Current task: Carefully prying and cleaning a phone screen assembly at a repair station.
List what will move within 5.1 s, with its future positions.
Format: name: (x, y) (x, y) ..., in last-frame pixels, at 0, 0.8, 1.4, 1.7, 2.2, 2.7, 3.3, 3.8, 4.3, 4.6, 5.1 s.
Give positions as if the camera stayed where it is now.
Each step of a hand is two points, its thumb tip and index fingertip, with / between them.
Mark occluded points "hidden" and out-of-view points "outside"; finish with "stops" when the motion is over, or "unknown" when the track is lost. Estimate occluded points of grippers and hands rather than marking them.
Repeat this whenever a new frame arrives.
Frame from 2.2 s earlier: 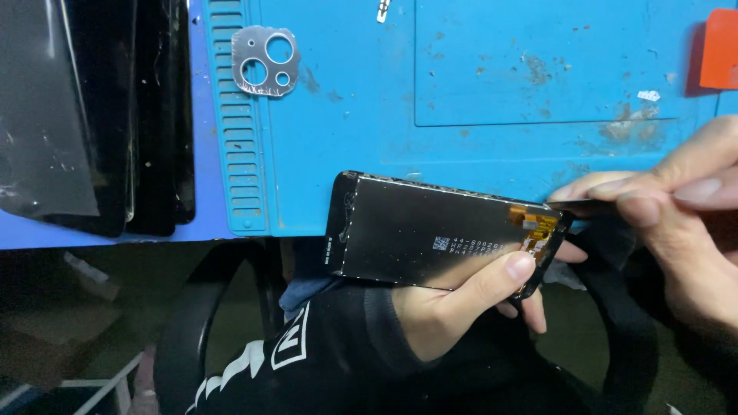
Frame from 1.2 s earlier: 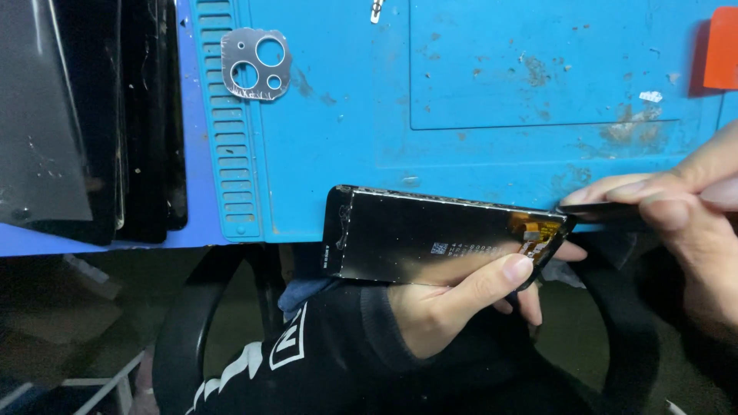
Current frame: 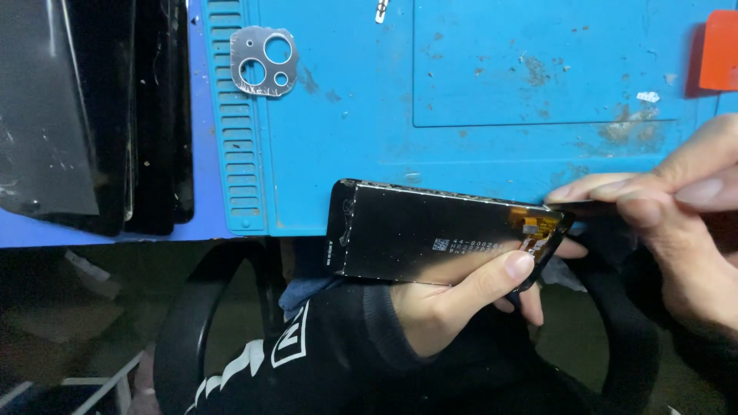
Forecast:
metal scraper tool with flat dark blade: (598, 210) (601, 212) (599, 208) (593, 206) (611, 206) (651, 178) (607, 199) (576, 190) (547, 184) (547, 180) (615, 180)
left hand: (523, 253)/(573, 257) (523, 255)/(568, 271) (527, 254)/(574, 263) (520, 254)/(561, 294) (527, 253)/(572, 269) (524, 249)/(580, 267) (524, 254)/(575, 268) (519, 255)/(571, 271) (523, 256)/(565, 289) (524, 258)/(568, 272) (521, 255)/(561, 281)
right hand: (638, 199)/(592, 197) (639, 200)/(593, 200) (631, 198)/(580, 199) (640, 197)/(585, 199) (649, 184)/(578, 196) (679, 170)/(631, 174) (639, 183)/(576, 191) (607, 172)/(561, 185) (576, 162)/(550, 179) (596, 171)/(543, 187) (634, 168)/(575, 178)

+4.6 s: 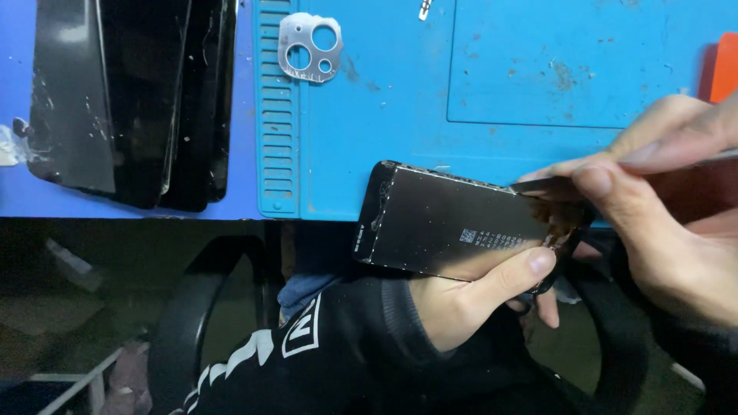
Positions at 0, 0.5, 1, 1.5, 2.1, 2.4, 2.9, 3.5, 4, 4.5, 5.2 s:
black phone screen assembly with orange flex cable: (472, 225) (472, 223) (489, 234) (506, 232) (513, 232) stops
metal scraper tool with flat dark blade: (558, 184) (622, 188) (594, 236) (611, 231) (625, 205) (626, 207) (614, 202) (614, 205) (612, 204) (598, 196) (616, 200)
left hand: (544, 252)/(581, 270) (540, 250)/(573, 279) (561, 277)/(585, 266) (524, 257)/(556, 246) (526, 243)/(551, 274) (526, 240)/(554, 274) (523, 240)/(548, 274) (522, 242)/(546, 276) (523, 242)/(550, 267) (525, 241)/(547, 272) (530, 239)/(552, 286)
right hand: (606, 177)/(553, 191) (641, 176)/(582, 185) (627, 204)/(652, 197) (644, 206)/(652, 206) (664, 200)/(627, 204) (659, 199)/(609, 196) (632, 193)/(589, 191) (647, 195)/(605, 197) (661, 190)/(617, 194) (641, 193)/(598, 190) (640, 189)/(595, 192)

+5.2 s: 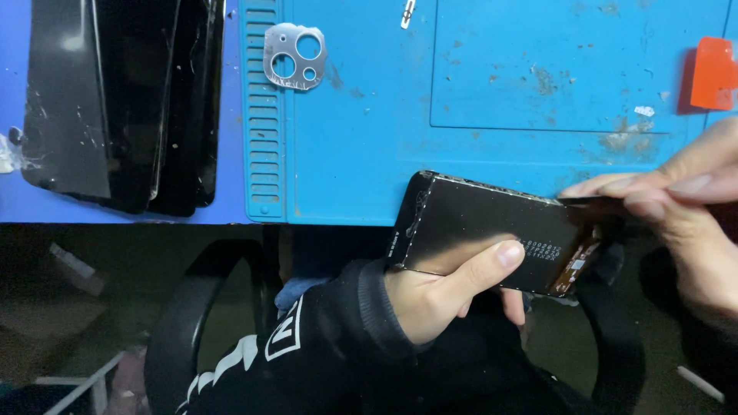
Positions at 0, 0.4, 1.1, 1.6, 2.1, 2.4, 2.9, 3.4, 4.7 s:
metal scraper tool with flat dark blade: (608, 203) (585, 196) (595, 199) (585, 194) (609, 199) (609, 199) (613, 199) (596, 195) (602, 191)
left hand: (515, 243)/(539, 289) (520, 244)/(520, 309) (512, 245)/(524, 290) (516, 245)/(527, 294) (519, 243)/(537, 287) (516, 246)/(544, 279) (516, 240)/(534, 286) (516, 242)/(538, 282) (518, 242)/(526, 296)
right hand: (631, 192)/(587, 195) (621, 191)/(575, 192) (627, 191)/(577, 196) (622, 188)/(580, 190) (637, 186)/(586, 192) (637, 185)/(579, 192) (638, 182)/(588, 190) (637, 184)/(581, 194) (624, 169)/(597, 177)

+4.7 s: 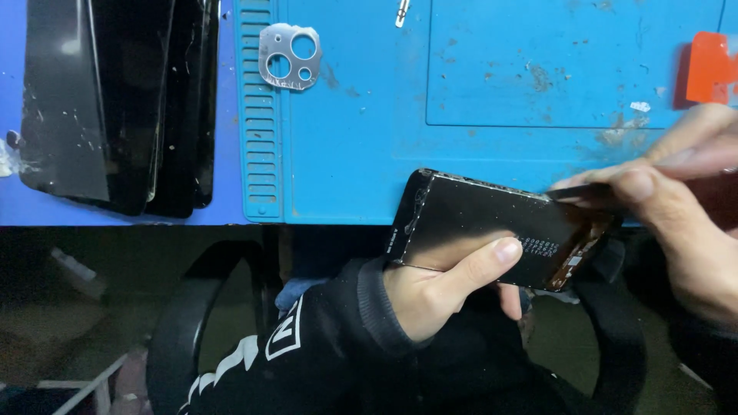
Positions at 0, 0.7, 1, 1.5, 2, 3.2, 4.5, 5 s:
metal scraper tool with flat dark blade: (596, 190) (594, 190) (581, 187) (596, 194) (604, 198) (599, 192) (594, 197) (579, 190)
left hand: (513, 241)/(522, 295) (515, 243)/(537, 288) (512, 240)/(528, 295) (515, 244)/(537, 287) (512, 244)/(539, 280) (512, 245)/(529, 287) (515, 240)/(515, 308) (517, 246)/(541, 284)
right hand: (618, 168)/(592, 177) (608, 176)/(574, 187) (614, 175)/(571, 184) (625, 182)/(576, 188) (627, 181)/(577, 189) (618, 180)/(579, 190) (626, 182)/(593, 188) (613, 181)/(557, 187)

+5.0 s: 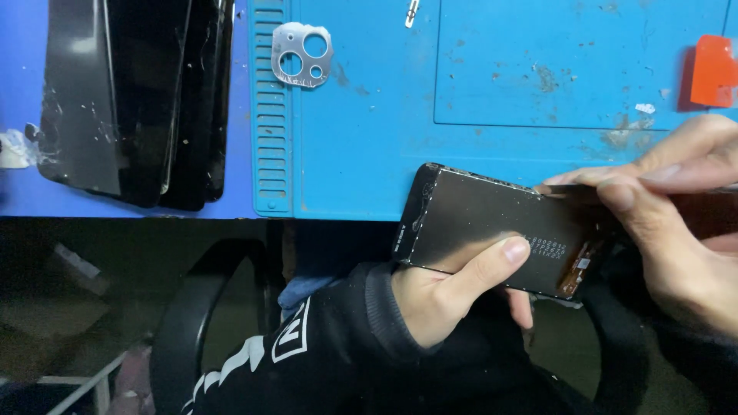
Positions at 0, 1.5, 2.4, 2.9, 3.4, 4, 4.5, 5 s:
metal scraper tool with flat dark blade: (583, 190) (585, 191) (594, 196) (575, 186) (601, 191) (592, 191) (586, 188) (607, 186)
left hand: (523, 244)/(546, 282) (523, 243)/(539, 286) (518, 245)/(536, 288) (521, 242)/(537, 288) (525, 243)/(546, 287) (511, 241)/(546, 260) (524, 242)/(552, 283) (523, 242)/(529, 296)
right hand: (618, 182)/(561, 187) (623, 174)/(603, 185) (622, 184)/(576, 189) (601, 179)/(568, 183) (621, 179)/(572, 187) (620, 179)/(582, 185) (606, 179)/(570, 187) (630, 175)/(582, 183)

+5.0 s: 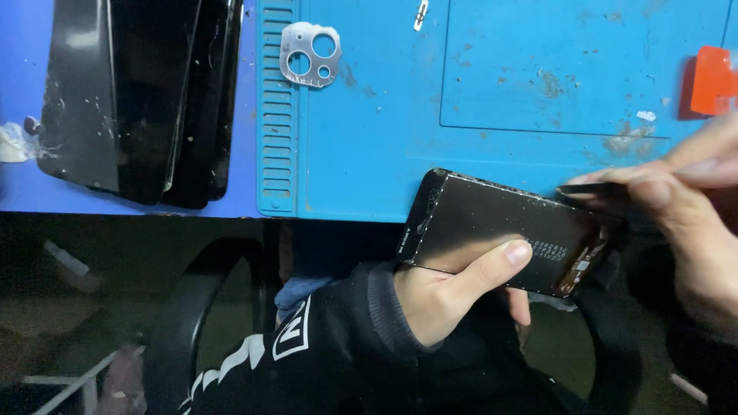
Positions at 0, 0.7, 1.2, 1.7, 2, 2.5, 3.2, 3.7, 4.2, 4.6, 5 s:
metal scraper tool with flat dark blade: (610, 189) (604, 194) (603, 194) (588, 189) (596, 190) (589, 187) (591, 196) (604, 196) (593, 193) (586, 189) (604, 197)
left hand: (527, 244)/(532, 297) (527, 248)/(538, 293) (528, 241)/(532, 305) (526, 244)/(539, 283) (527, 244)/(538, 290) (526, 241)/(542, 286) (529, 249)/(541, 294) (529, 244)/(538, 303) (530, 241)/(548, 287) (527, 244)/(527, 307) (524, 246)/(540, 281)
right hand: (634, 178)/(584, 185) (621, 178)/(571, 188) (628, 176)/(602, 189) (618, 178)/(573, 190) (628, 174)/(588, 188) (615, 168)/(586, 188) (617, 188)/(565, 194) (622, 184)/(577, 194) (617, 173)/(597, 185) (612, 182)/(568, 186) (635, 191)/(591, 195)

